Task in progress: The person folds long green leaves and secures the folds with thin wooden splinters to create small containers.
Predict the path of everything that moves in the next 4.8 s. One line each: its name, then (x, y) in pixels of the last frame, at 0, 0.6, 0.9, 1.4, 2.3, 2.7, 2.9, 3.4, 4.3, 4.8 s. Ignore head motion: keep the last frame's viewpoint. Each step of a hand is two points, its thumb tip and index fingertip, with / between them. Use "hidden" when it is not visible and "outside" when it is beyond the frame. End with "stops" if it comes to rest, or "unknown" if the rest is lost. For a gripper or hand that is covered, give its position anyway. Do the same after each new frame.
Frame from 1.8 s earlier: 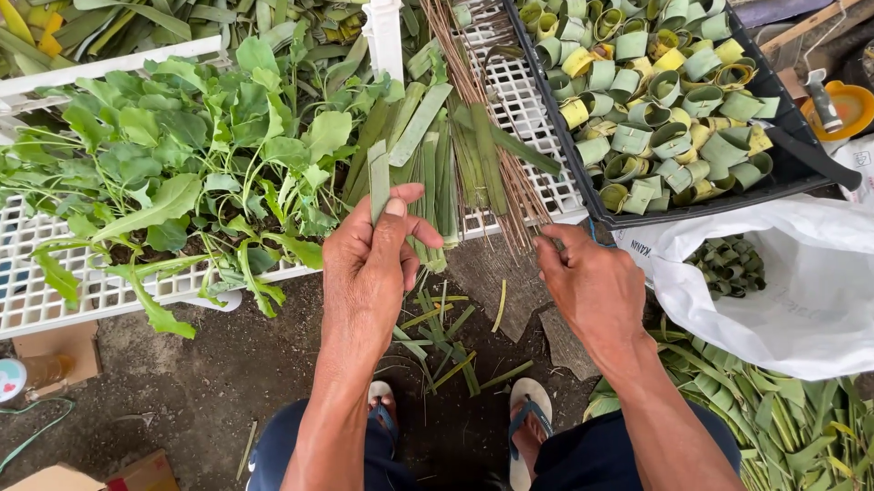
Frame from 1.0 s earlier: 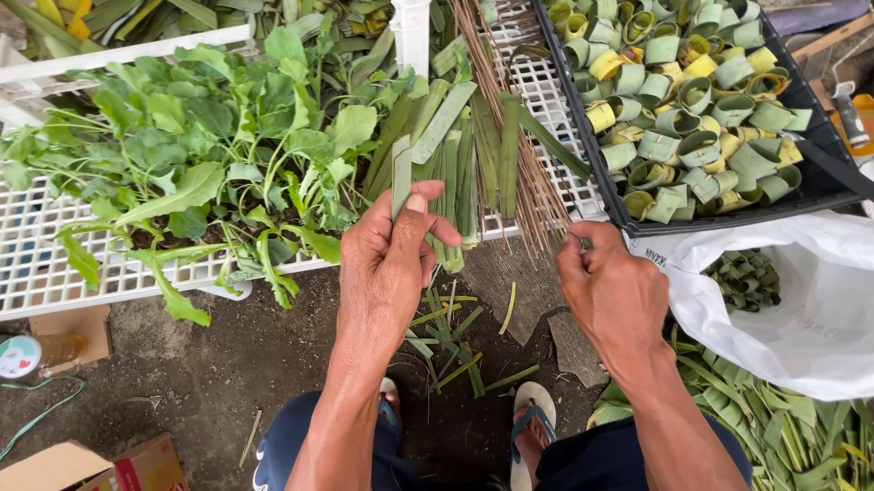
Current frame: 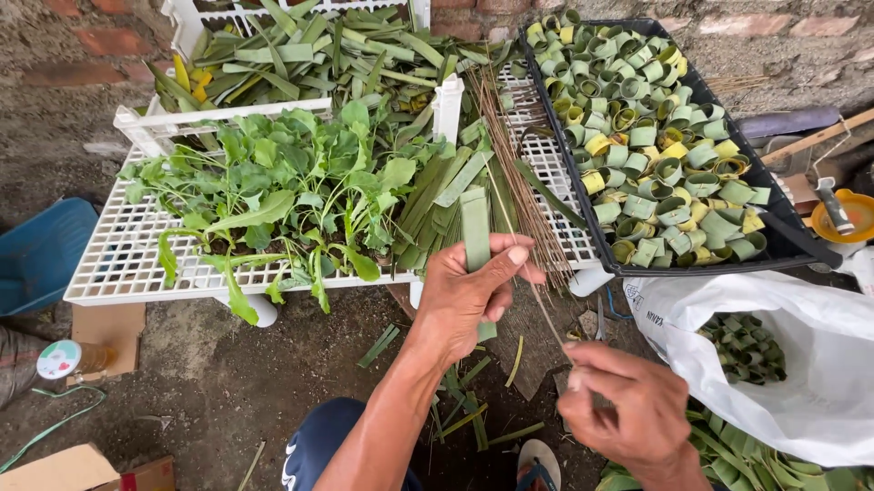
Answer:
green leaf strip (first): (478, 252) (517, 284) (528, 300) (487, 269) (522, 288) (514, 269) (498, 256) (506, 267) (526, 309) (532, 301)
green leaf strip (second): (478, 252) (517, 284) (528, 300) (487, 269) (522, 288) (514, 269) (498, 256) (506, 267) (526, 309) (532, 301)
thin wooden splinter: (530, 280) (547, 334) (548, 353) (526, 310) (581, 304) (555, 305) (541, 311) (564, 311) (581, 322) (588, 320)
left hand: (524, 255)/(533, 245) (560, 309)/(567, 297) (568, 332)/(576, 322) (537, 276)/(543, 269) (567, 296)/(586, 291) (555, 287)/(558, 283) (538, 274)/(543, 270) (541, 292)/(543, 299) (552, 351)/(556, 346) (564, 351)/(564, 347)
right hand: (572, 376)/(578, 376) (595, 287)/(581, 266) (588, 280)/(582, 272) (569, 329)/(566, 313) (601, 325)/(596, 302) (567, 324)/(554, 300) (548, 330)/(537, 305) (582, 299)/(577, 283) (631, 282)/(627, 269) (574, 337)/(567, 323)

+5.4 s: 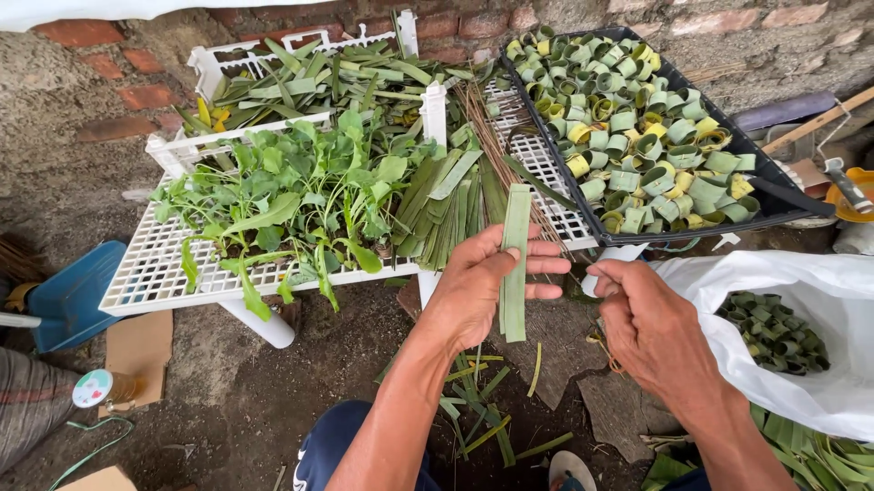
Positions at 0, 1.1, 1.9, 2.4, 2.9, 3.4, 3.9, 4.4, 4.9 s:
green leaf strip (first): (513, 263) (570, 281) (557, 273) (576, 281) (581, 281) (576, 289) (574, 282) (559, 254) (562, 255)
green leaf strip (second): (513, 263) (532, 266) (511, 262) (528, 265) (542, 274) (523, 273) (523, 274) (524, 265) (535, 277)
thin wooden splinter: hidden hidden hidden hidden hidden (617, 371) (611, 310) hidden hidden
left hand: (519, 248)/(544, 233) (567, 280)/(571, 281) (540, 270)/(528, 223) (549, 267)/(579, 268) (584, 294)/(576, 288) (569, 292)/(568, 282) (577, 286)/(579, 268) (556, 262)/(560, 243) (556, 274)/(556, 252)
right hand: (617, 299)/(597, 267) (606, 252)/(611, 217) (567, 289)/(561, 267) (586, 280)/(582, 263) (589, 278)/(589, 264) (606, 263)/(569, 267) (618, 259)/(578, 256) (579, 290)/(568, 259) (575, 284)/(569, 266)

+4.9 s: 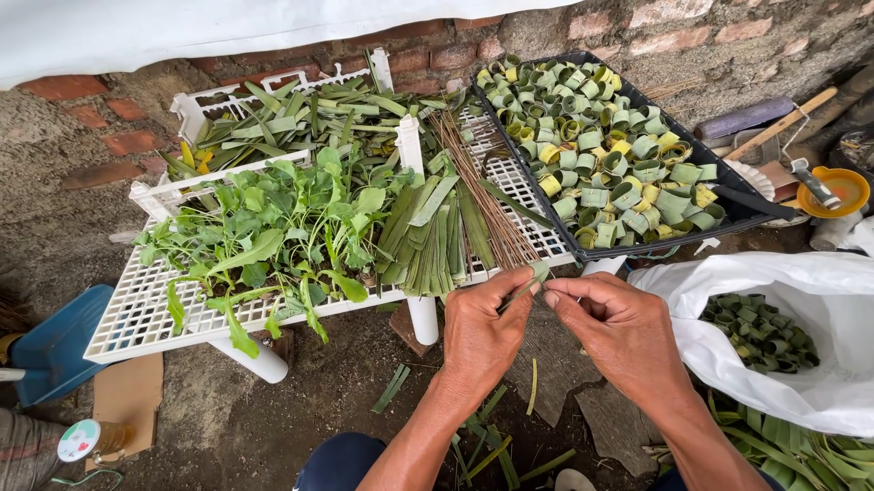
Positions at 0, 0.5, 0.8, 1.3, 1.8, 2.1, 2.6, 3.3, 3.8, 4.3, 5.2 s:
green leaf strip (first): (538, 273) (546, 278) (539, 278) (546, 295) (545, 310) (536, 324) (514, 318) (563, 312) (568, 289) (582, 253) hidden
green leaf strip (second): (513, 296) (536, 306) (494, 277) (501, 292) (499, 300) (491, 314) (464, 312) (514, 302) (540, 293) (543, 259) (549, 331)
left hand: (533, 291)/(532, 270) (521, 310)/(544, 286) (536, 288)/(546, 278) (536, 306)/(548, 300) (540, 317)/(549, 314) (528, 331)/(536, 327) (503, 325)/(513, 326) (554, 324)/(570, 318) (563, 307)/(568, 301) (577, 256)/(574, 251) (579, 303)/(557, 260)
right hand: (552, 300)/(545, 283) (557, 304)/(549, 284) (563, 304)/(550, 283) (569, 299)/(550, 295) (565, 310)/(550, 308) (557, 328)/(542, 323) (541, 327)/(521, 312) (580, 319)/(568, 308) (583, 308)/(576, 299) (641, 275)/(627, 273) (591, 304)/(587, 270)

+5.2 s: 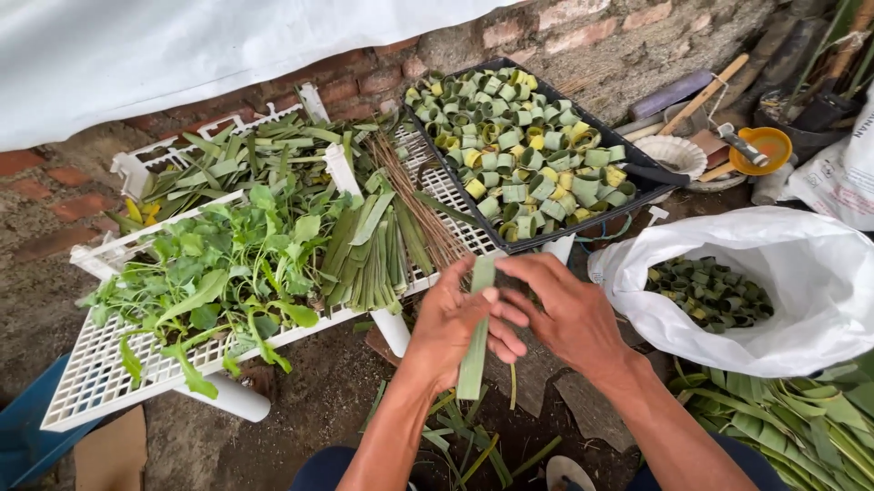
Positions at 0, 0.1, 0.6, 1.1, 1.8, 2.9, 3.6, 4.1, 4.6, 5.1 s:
green leaf strip (second): (477, 325) (482, 343) (486, 304) (483, 283) (482, 297) (468, 276) (471, 279) (475, 299) (474, 301) (473, 279)
left hand: (494, 294)/(479, 257) (502, 303)/(484, 260) (481, 301)/(491, 302) (469, 297)/(464, 253) (479, 301)/(476, 288) (466, 284)/(463, 271) (467, 292)/(475, 280) (470, 313)/(479, 305) (468, 313)/(479, 305) (466, 298)/(476, 290)
right hand: (512, 293)/(501, 263) (505, 296)/(493, 277) (504, 268)/(504, 253) (484, 290)/(491, 266) (487, 291)/(484, 283) (488, 293)/(477, 274) (484, 293)/(475, 285) (492, 297)/(476, 297) (488, 300)/(477, 300) (482, 290)/(476, 286)

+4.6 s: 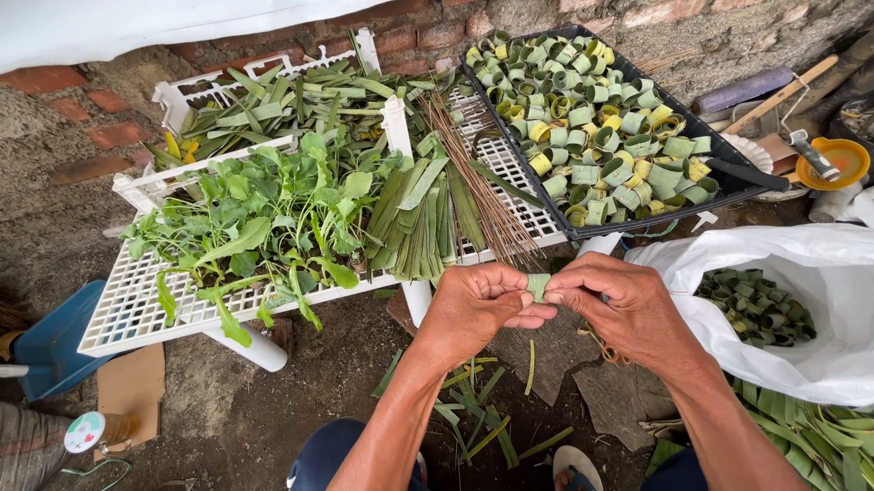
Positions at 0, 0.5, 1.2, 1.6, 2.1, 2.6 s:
green leaf strip (second): (538, 286) (536, 262) (590, 218) hidden hidden hidden
left hand: (530, 298)/(542, 291) (525, 281)/(537, 275) (577, 227)/(587, 231) (566, 126)/(570, 97) (390, 213)/(390, 227) (410, 235)/(398, 242)
right hand: (555, 288)/(543, 286) (544, 276)/(538, 270) (638, 242)/(623, 242) (678, 278)/(661, 267) (660, 288)/(646, 279) (679, 321)/(663, 306)

